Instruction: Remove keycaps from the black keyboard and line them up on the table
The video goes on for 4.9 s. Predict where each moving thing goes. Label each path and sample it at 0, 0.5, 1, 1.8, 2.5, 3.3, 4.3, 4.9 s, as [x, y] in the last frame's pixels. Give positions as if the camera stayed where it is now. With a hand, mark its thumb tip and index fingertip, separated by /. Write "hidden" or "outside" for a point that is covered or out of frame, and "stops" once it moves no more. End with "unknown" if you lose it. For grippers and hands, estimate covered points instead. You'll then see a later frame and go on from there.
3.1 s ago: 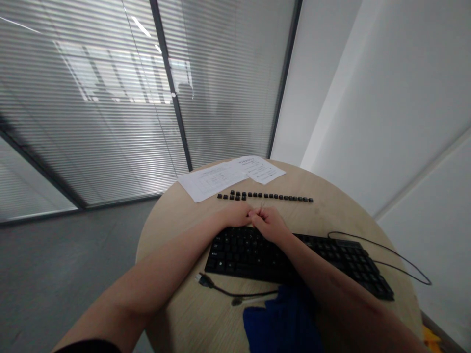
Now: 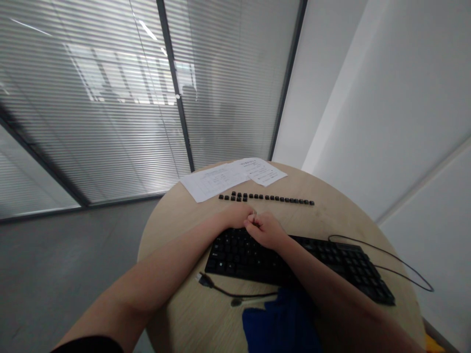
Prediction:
wire keycap puller with black handle: [259, 222] [260, 220] [262, 215] stops
black keycap: hidden [255, 227] [256, 222] [258, 218] [248, 204] [251, 203] stops
left hand: [250, 223]/[249, 225] [255, 220]/[249, 225] [258, 211]/[251, 215] [253, 219]/[257, 217] [244, 207]/[249, 203] [250, 207]/[253, 206] [251, 202]/[250, 201] [244, 183]/[244, 185]
right hand: [245, 224]/[257, 233] [260, 209]/[262, 223] [267, 201]/[266, 212] stops

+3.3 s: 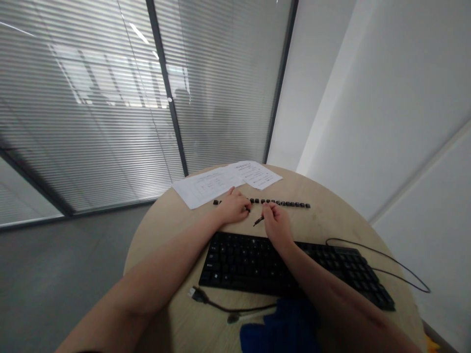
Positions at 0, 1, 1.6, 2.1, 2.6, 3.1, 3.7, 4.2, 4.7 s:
wire keycap puller with black handle: [261, 219] [261, 218] [261, 219] [270, 209] [266, 244] [272, 232] [270, 236] [273, 232] [277, 228]
left hand: [246, 212]/[249, 212] [247, 207]/[246, 206] [239, 188]/[240, 190] [265, 228]/[257, 231] [266, 234]/[260, 235] [267, 232]/[259, 237] [265, 231]/[257, 235] stops
right hand: [264, 204]/[263, 216] [263, 205]/[263, 217] [263, 205]/[262, 217] [269, 192]/[271, 205] [263, 251]/[258, 248] [274, 216]/[272, 230] [267, 223]/[267, 236] [260, 236]/[263, 245] [287, 215]/[280, 227]

